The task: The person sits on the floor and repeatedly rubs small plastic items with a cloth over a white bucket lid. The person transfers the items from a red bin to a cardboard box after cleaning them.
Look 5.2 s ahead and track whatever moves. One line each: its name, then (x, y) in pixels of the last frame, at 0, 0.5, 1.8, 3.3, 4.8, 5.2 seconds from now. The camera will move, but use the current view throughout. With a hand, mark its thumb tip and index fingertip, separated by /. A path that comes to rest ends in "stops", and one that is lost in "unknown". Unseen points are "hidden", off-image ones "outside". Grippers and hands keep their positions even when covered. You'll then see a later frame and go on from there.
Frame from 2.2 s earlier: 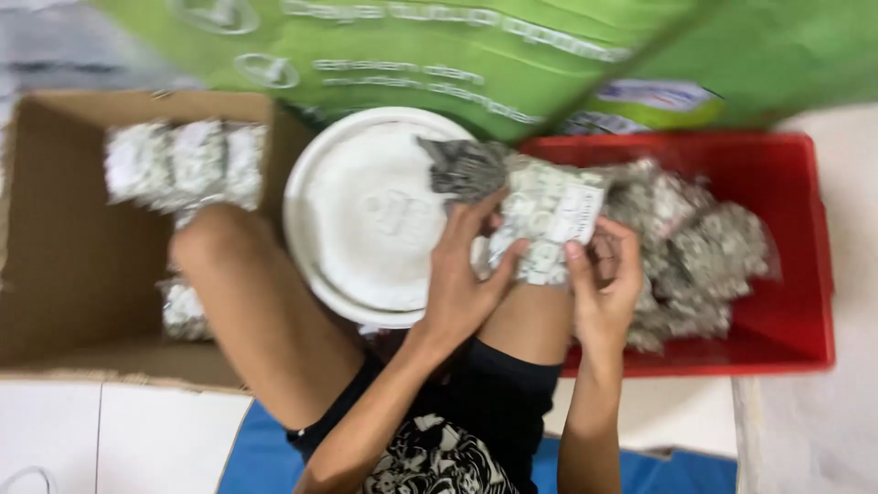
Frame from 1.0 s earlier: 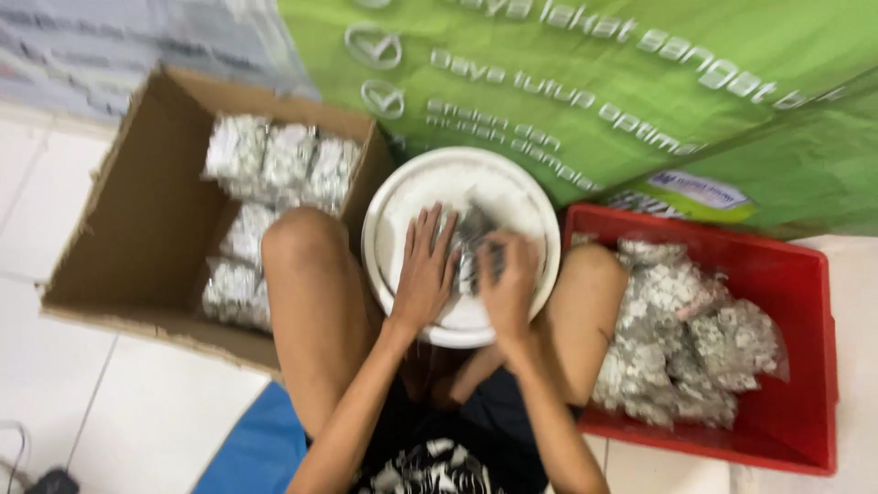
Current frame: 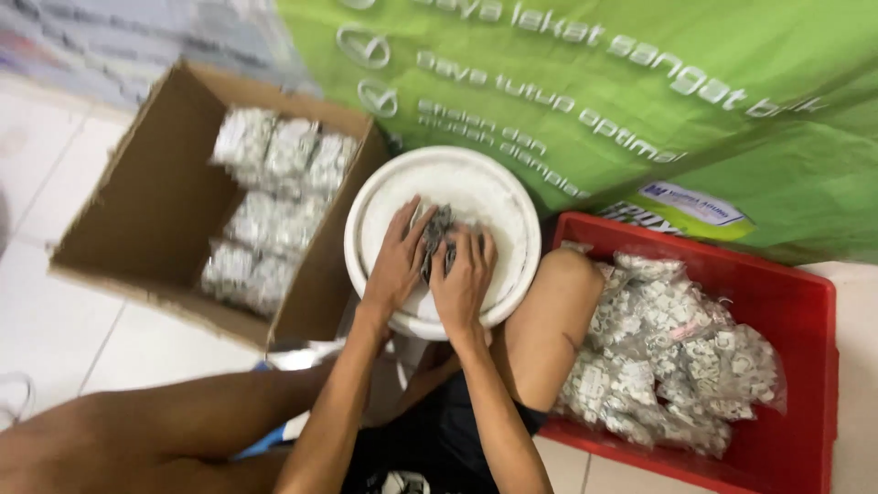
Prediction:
grey patterned cloth: (444, 240) (444, 239) (445, 240) (454, 242) (466, 214) (454, 263)
right hand: (445, 243)/(446, 244) (444, 242)/(445, 234) (447, 243)/(439, 219) (446, 245)/(442, 221) (455, 213)/(450, 191) (438, 263)/(435, 239)

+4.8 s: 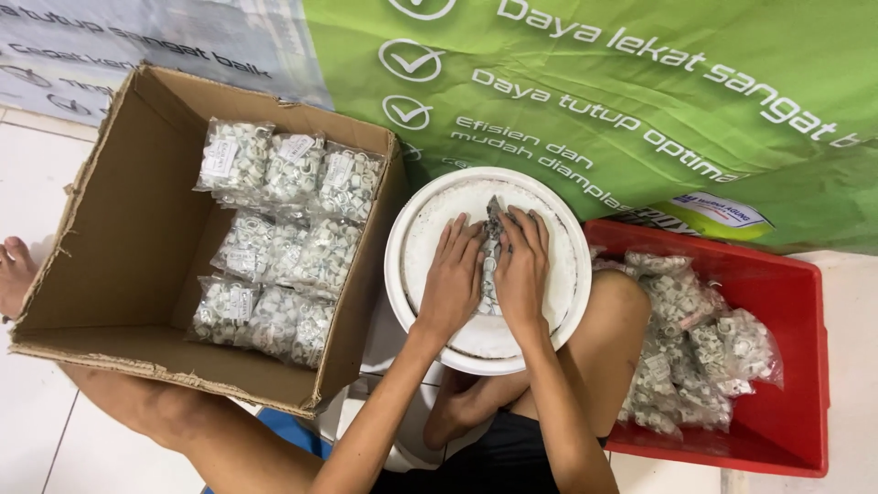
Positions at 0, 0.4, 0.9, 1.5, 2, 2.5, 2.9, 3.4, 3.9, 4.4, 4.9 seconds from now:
clear bag of small white plastic parts: (490, 272) (497, 271) (497, 273) (496, 274) (501, 272) (489, 275) (504, 274) (504, 271) (488, 279) (509, 275) (489, 277)
grey patterned cloth: (506, 233) (505, 290) (507, 276) (505, 275) (511, 299) (501, 259) (507, 320) (505, 292) (505, 266) (507, 295) (501, 258)
right hand: (506, 238)/(500, 215) (502, 298)/(496, 271) (500, 284)/(499, 257) (501, 282)/(500, 258) (501, 305)/(497, 279) (497, 264)/(496, 241) (491, 330)/(492, 305) (494, 299)/(493, 272) (499, 270)/(500, 244) (496, 308)/(495, 279) (497, 270)/(495, 240)

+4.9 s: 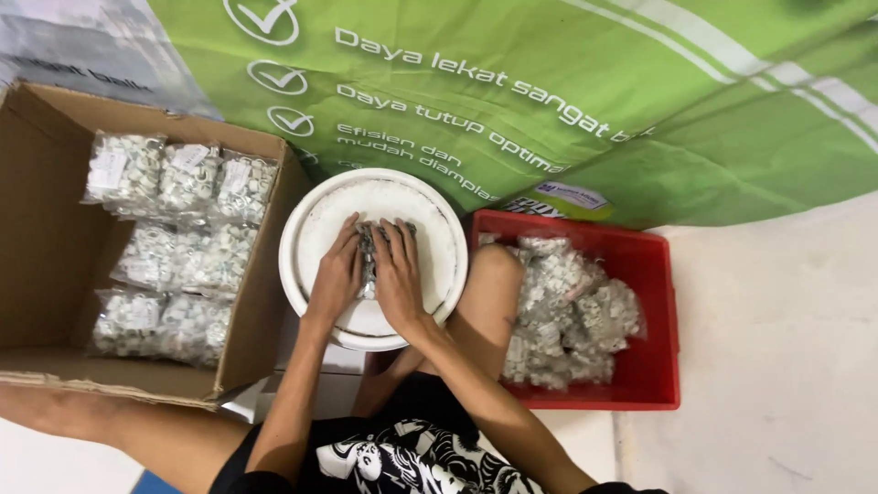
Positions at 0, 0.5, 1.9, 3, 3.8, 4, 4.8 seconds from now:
grey patterned cloth: (380, 246) (384, 282) (387, 294) (386, 291) (387, 249) (389, 263) (391, 266)
right hand: (378, 257)/(373, 230) (374, 291)/(369, 271) (384, 309)/(372, 291) (377, 306)/(373, 283) (382, 256)/(383, 239) (382, 272)/(386, 255) (381, 274)/(385, 258)

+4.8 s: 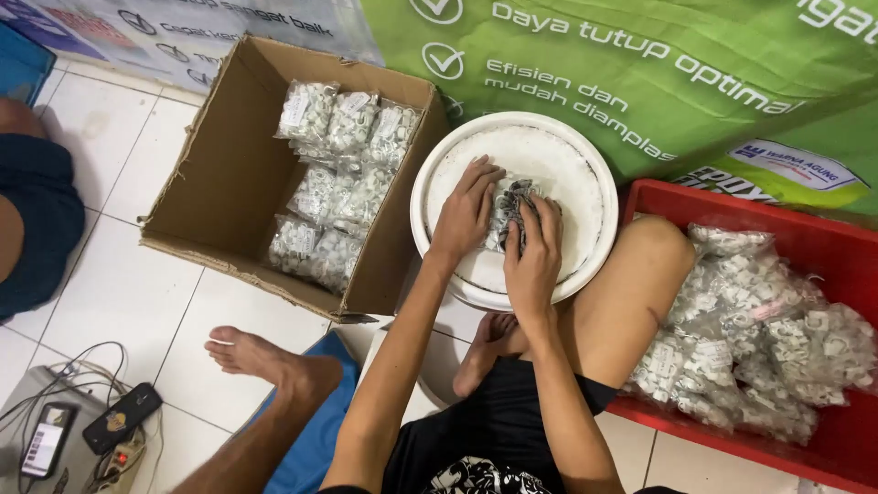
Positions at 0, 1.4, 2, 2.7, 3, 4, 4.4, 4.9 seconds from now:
right hand: (512, 222)/(519, 205) (511, 224)/(516, 204) (514, 220)/(519, 198) (501, 221)/(516, 199) (510, 219)/(517, 198) (523, 191)/(529, 176) (518, 195)/(527, 181) (519, 201)/(526, 186)

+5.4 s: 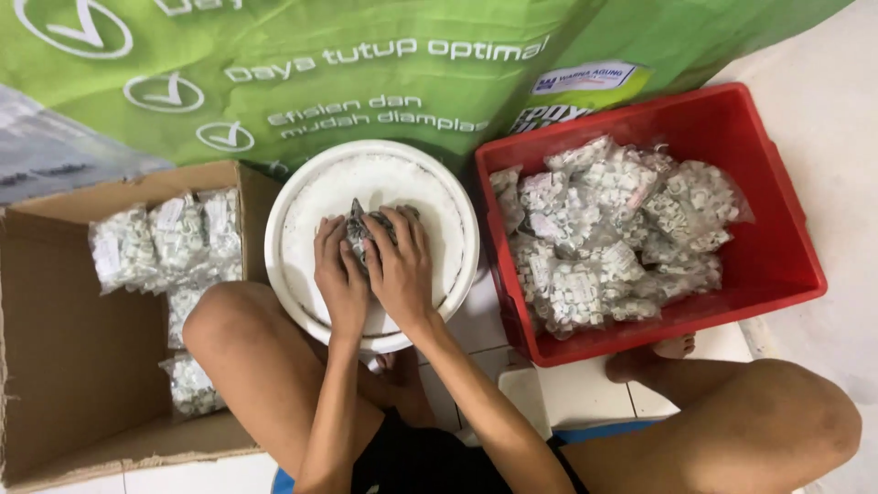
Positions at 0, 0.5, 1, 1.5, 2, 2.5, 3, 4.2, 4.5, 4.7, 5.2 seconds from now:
clear bag of small white plastic parts: (366, 247) (363, 254) (373, 250) (372, 249) (375, 253) (376, 253) (396, 249) (386, 257) (384, 259) (385, 257) (374, 255)
grey patterned cloth: (377, 229) (366, 229) (373, 249) (369, 226) (372, 238) (374, 237) (378, 216) (386, 230) (386, 232) (377, 253) (372, 234)
left hand: (342, 243)/(348, 223) (349, 244)/(351, 231) (345, 231)/(338, 194) (357, 227)/(339, 190) (358, 230)/(333, 188) (352, 231)/(343, 193) (380, 235)/(356, 194) (353, 219)/(351, 195) (347, 222)/(351, 198) (345, 227)/(347, 198) (338, 217)/(346, 194)
right hand: (365, 238)/(364, 217) (361, 236)/(346, 218) (371, 268)/(359, 251) (373, 239)/(354, 214) (370, 256)/(360, 233) (371, 244)/(365, 227) (378, 240)/(376, 206) (396, 256)/(383, 200) (386, 262)/(376, 202) (393, 286)/(376, 224) (363, 254)/(357, 223)

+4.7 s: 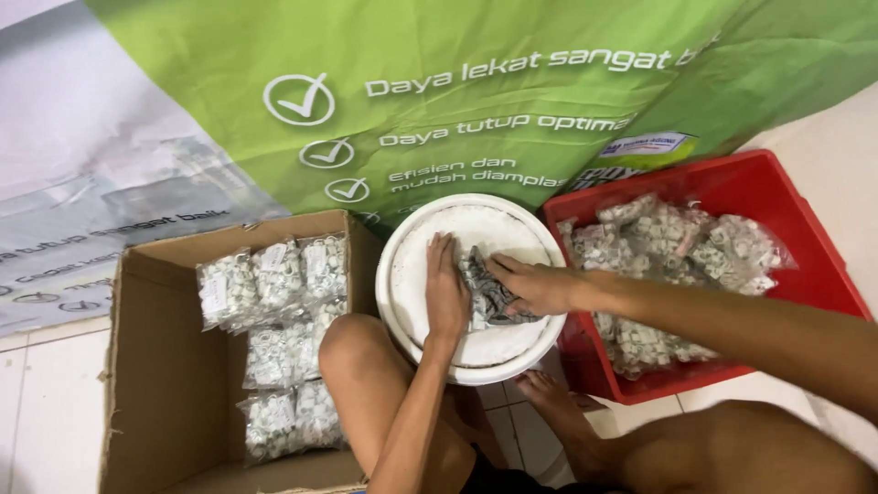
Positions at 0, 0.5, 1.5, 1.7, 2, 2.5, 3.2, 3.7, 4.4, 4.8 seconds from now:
clear bag of small white plastic parts: (490, 294) (483, 291) (484, 288) (482, 288) (481, 289) (475, 286) (473, 283) (474, 281) (476, 278) (480, 274)
grey patterned cloth: (491, 288) (484, 272) (482, 276) (481, 275) (482, 278) (477, 276) (472, 273) (480, 274) (479, 269) (480, 264)
right hand: (509, 318)/(488, 263) (477, 289)/(471, 262) (489, 309)/(471, 258) (484, 299)/(470, 261) (483, 301)/(469, 269) (465, 292)/(457, 270) (468, 297)/(455, 264) (475, 303)/(459, 268) (480, 298)/(466, 264) (487, 293)/(471, 260)

